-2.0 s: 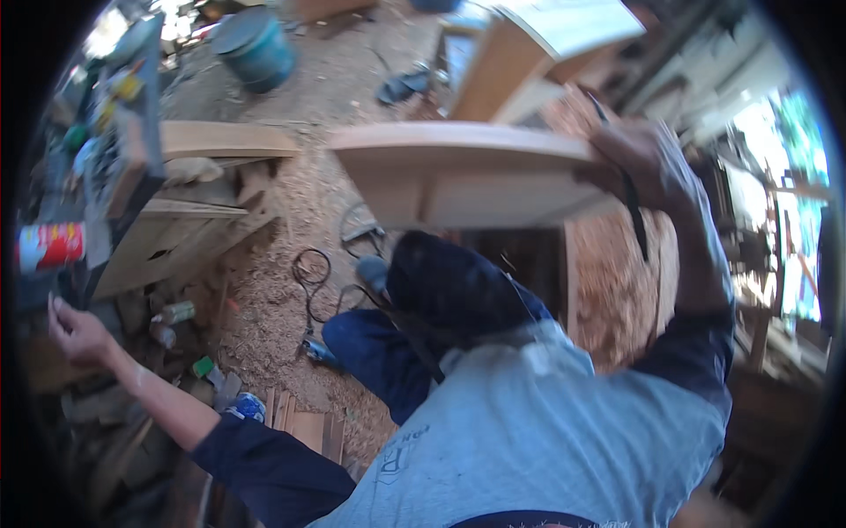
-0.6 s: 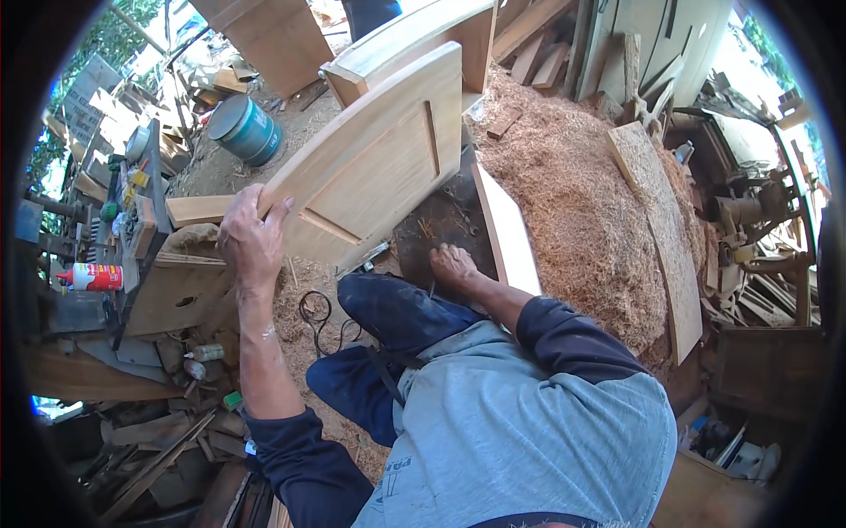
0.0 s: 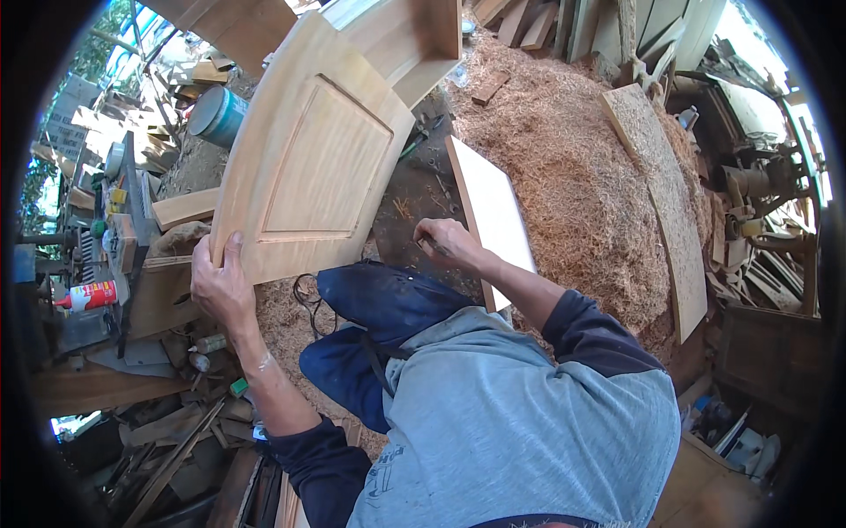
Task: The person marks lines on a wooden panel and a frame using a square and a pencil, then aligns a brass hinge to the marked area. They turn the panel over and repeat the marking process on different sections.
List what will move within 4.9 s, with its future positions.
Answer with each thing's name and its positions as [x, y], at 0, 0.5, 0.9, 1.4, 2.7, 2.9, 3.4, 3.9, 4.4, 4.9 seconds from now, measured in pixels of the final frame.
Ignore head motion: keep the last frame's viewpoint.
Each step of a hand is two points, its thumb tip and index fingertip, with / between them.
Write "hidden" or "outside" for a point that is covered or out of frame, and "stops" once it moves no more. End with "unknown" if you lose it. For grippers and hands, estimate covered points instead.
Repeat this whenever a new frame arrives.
light wooden cabinet door panel: [317, 161] [290, 173] [276, 202] [283, 205] [310, 242] [304, 250] [298, 242] [313, 240] [309, 246] [306, 176]
black pen: hidden hidden hidden [171, 263] [240, 268] [236, 271] [187, 320] [178, 308] [169, 296] [571, 186]
claw hammer and metal chisel: hidden hidden [425, 167] [170, 302] [234, 281] [227, 287] [181, 334] [185, 263] hidden hidden
left hand: [236, 235]/[217, 236] [244, 258]/[222, 257] [252, 241]/[230, 252] [265, 214]/[253, 209] [309, 200]/[289, 156] [294, 210]/[278, 168] [295, 182]/[278, 183] [310, 175]/[289, 174] [311, 192]/[287, 187] [264, 184]/[247, 191]
right hand: [423, 243]/[419, 239] [428, 178]/[431, 181] [434, 182]/[437, 180] [171, 281]/[167, 265] [222, 264]/[223, 265] [218, 273]/[220, 273] [168, 311]/[163, 319] [180, 246]/[178, 242] [139, 298]/[135, 296] outside

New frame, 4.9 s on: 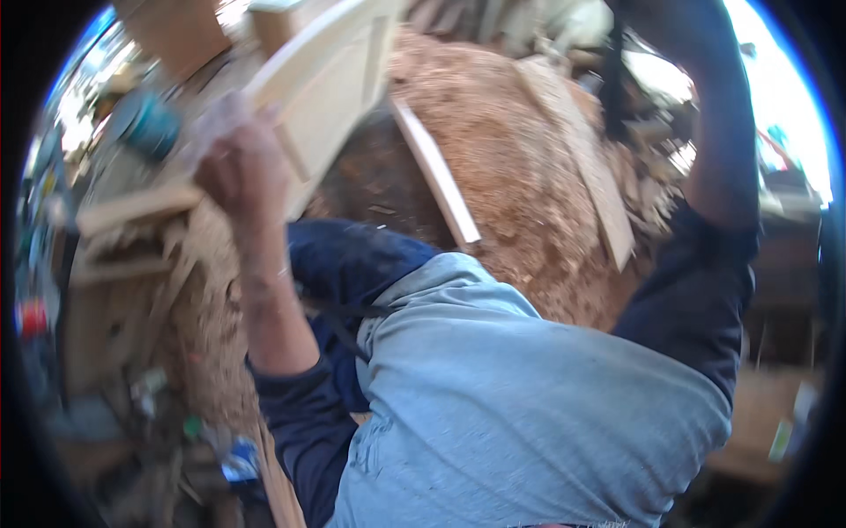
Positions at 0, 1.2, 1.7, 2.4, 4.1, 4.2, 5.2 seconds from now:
light wooden cabinet door panel: [324, 92] [348, 103] [352, 124] [337, 101] [334, 82] stops
black pen: [613, 79] [389, 410] [414, 195] hidden [357, 155] [356, 154] [370, 159]
left hand: [270, 100]/[249, 106] [264, 63]/[251, 52] [292, 100]/[282, 83] [274, 126]/[261, 95] [308, 140]/[275, 109] stops
right hand: outside [363, 414]/[365, 424] [381, 243]/[378, 235] [387, 211]/[387, 206] [348, 118]/[308, 90] [349, 120]/[308, 90] [345, 123]/[306, 97]

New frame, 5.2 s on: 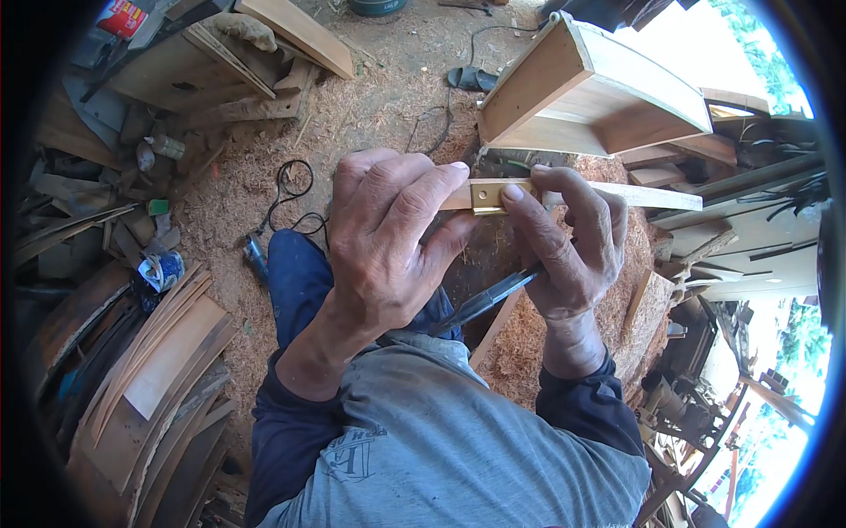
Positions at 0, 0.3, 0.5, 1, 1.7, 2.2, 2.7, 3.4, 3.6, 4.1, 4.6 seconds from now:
light wooden cabinet door panel: [535, 195] [536, 196] [548, 193] [560, 205] [556, 204] [549, 204] [548, 202] [547, 202] [557, 201] [527, 186] [530, 184]
black pen: [486, 300] [484, 298] [482, 303] [667, 383] [671, 172] [660, 159] [665, 181] [653, 210] [669, 228] [642, 221] [632, 229]
brass hinge: [494, 197] [493, 197] [496, 191] [502, 207] [497, 200] [498, 199] [497, 199] [495, 200] [493, 191] [352, 125] [554, 171]
left hand: [462, 215]/[462, 166] [468, 217]/[465, 167] [489, 219]/[499, 190] [473, 230]/[493, 208] [474, 224]/[491, 202] [468, 218]/[493, 201] [465, 218]/[491, 201] [472, 223]/[490, 204] [470, 212]/[485, 195] [346, 137]/[348, 119] [530, 182]/[549, 172]
right hand: [505, 231]/[504, 185] [505, 232]/[503, 184] [504, 230]/[507, 182] [638, 272]/[638, 187] [576, 199]/[565, 183] [566, 195]/[561, 185] [566, 185]/[564, 179] [568, 183]/[558, 171] [629, 181]/[640, 141] [615, 196]/[639, 171] [593, 206]/[624, 179]

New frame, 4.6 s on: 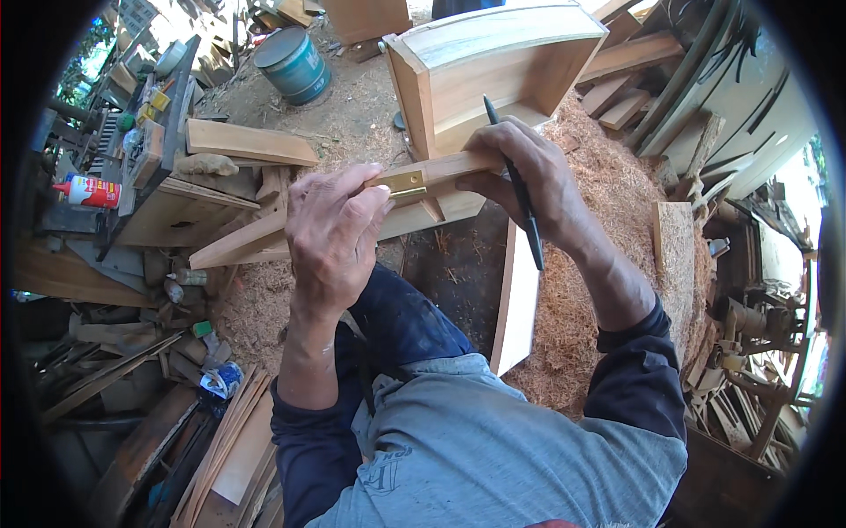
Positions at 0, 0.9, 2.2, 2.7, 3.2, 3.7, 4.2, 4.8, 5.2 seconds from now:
light wooden cabinet door panel: [383, 205] [411, 190] [404, 202] [398, 203] [402, 206] [402, 208] [400, 208] [395, 211] [367, 221]
black pen: [517, 182] [544, 189] [548, 193] [552, 194] [587, 150] [589, 151] [590, 159] [562, 104] [448, 86]
brass hinge: [397, 183] [436, 184] [442, 193] [444, 193] [446, 198] [449, 201] [450, 202] [454, 198] [441, 204]
left hand: [388, 202]/[383, 189] [418, 206]/[427, 184] [427, 214]/[434, 189] [424, 220]/[436, 192] [422, 226]/[440, 199] [426, 227]/[442, 196] [428, 229]/[448, 201] [424, 227]/[446, 197] [443, 222]/[447, 197]
right hand: [465, 186]/[474, 146] [493, 193]/[505, 151] [492, 205]/[506, 159] [498, 202]/[508, 156] [549, 148]/[515, 149] [511, 194]/[496, 174] [500, 193]/[490, 175] [481, 171]/[474, 156] [425, 189]/[433, 169]

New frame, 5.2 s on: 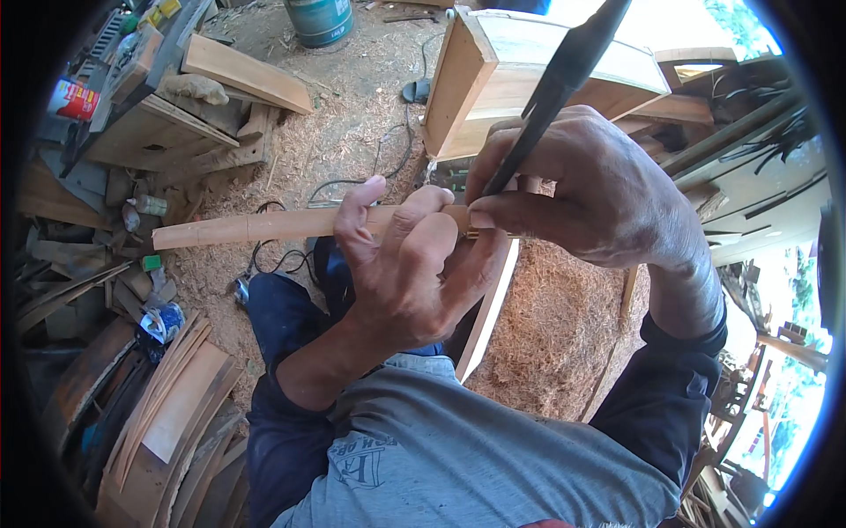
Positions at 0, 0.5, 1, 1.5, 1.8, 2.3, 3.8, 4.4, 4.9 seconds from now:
light wooden cabinet door panel: [383, 220] [384, 220] [384, 220] [385, 223] [386, 221] [394, 218] [360, 198] [355, 186] [400, 201]
black pen: [549, 103] [554, 86] [586, 105] [581, 107] [587, 107] [638, 132] [575, 251] [544, 225] [594, 270]
brass hinge: [478, 227] [493, 225] [504, 223] [501, 226] [500, 226] [502, 221] [105, 112] hidden hidden
left hand: [471, 246]/[492, 225] [485, 245]/[489, 227] [485, 247]/[492, 230] [480, 252]/[489, 232] [480, 253]/[490, 230] [461, 247]/[504, 222] [102, 116]/[100, 120] [112, 121]/[113, 103] [326, 203]/[305, 165]
right hand: [480, 214]/[490, 189] [480, 205]/[488, 184] [492, 189]/[498, 174] [481, 203]/[482, 181] [488, 197]/[491, 179] [545, 198]/[552, 185] [518, 210]/[553, 194] [492, 207]/[525, 181] [577, 227]/[597, 213]

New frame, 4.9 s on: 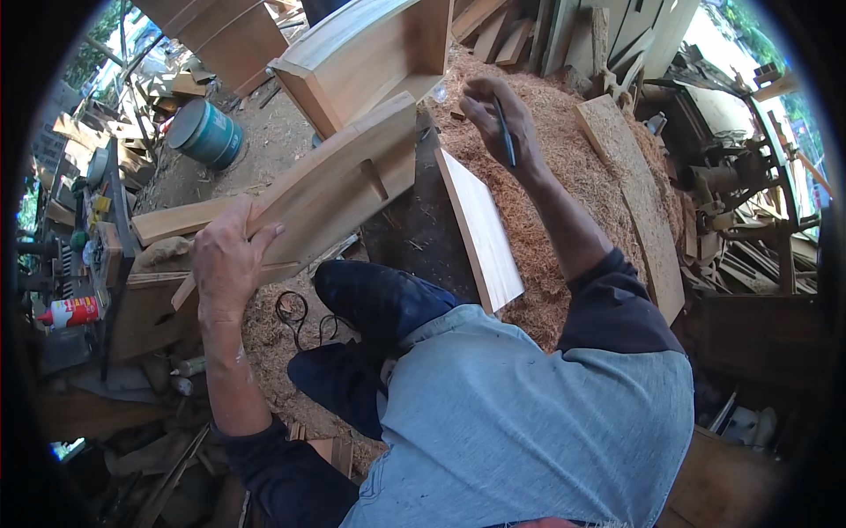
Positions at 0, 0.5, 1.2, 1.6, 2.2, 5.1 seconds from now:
light wooden cabinet door panel: [324, 191] [342, 207] [347, 194] [339, 189] [333, 198] [364, 252]
light wooden cabinet door panel: [480, 231] [486, 225] [554, 216] [557, 219] [557, 222] [547, 228]
black pen: [505, 132] [477, 230] [585, 201] [603, 206] [599, 212] [538, 229]
left hand: [280, 226]/[253, 212] [302, 242]/[275, 227] [300, 222]/[268, 197] [297, 220]/[264, 199] [309, 226]/[273, 218] [297, 293]/[263, 277]
right hand: [460, 114]/[470, 95] [479, 226]/[489, 219] [584, 197]/[596, 197] [605, 204]/[612, 198] [604, 213]/[611, 209] [513, 205]/[508, 192]

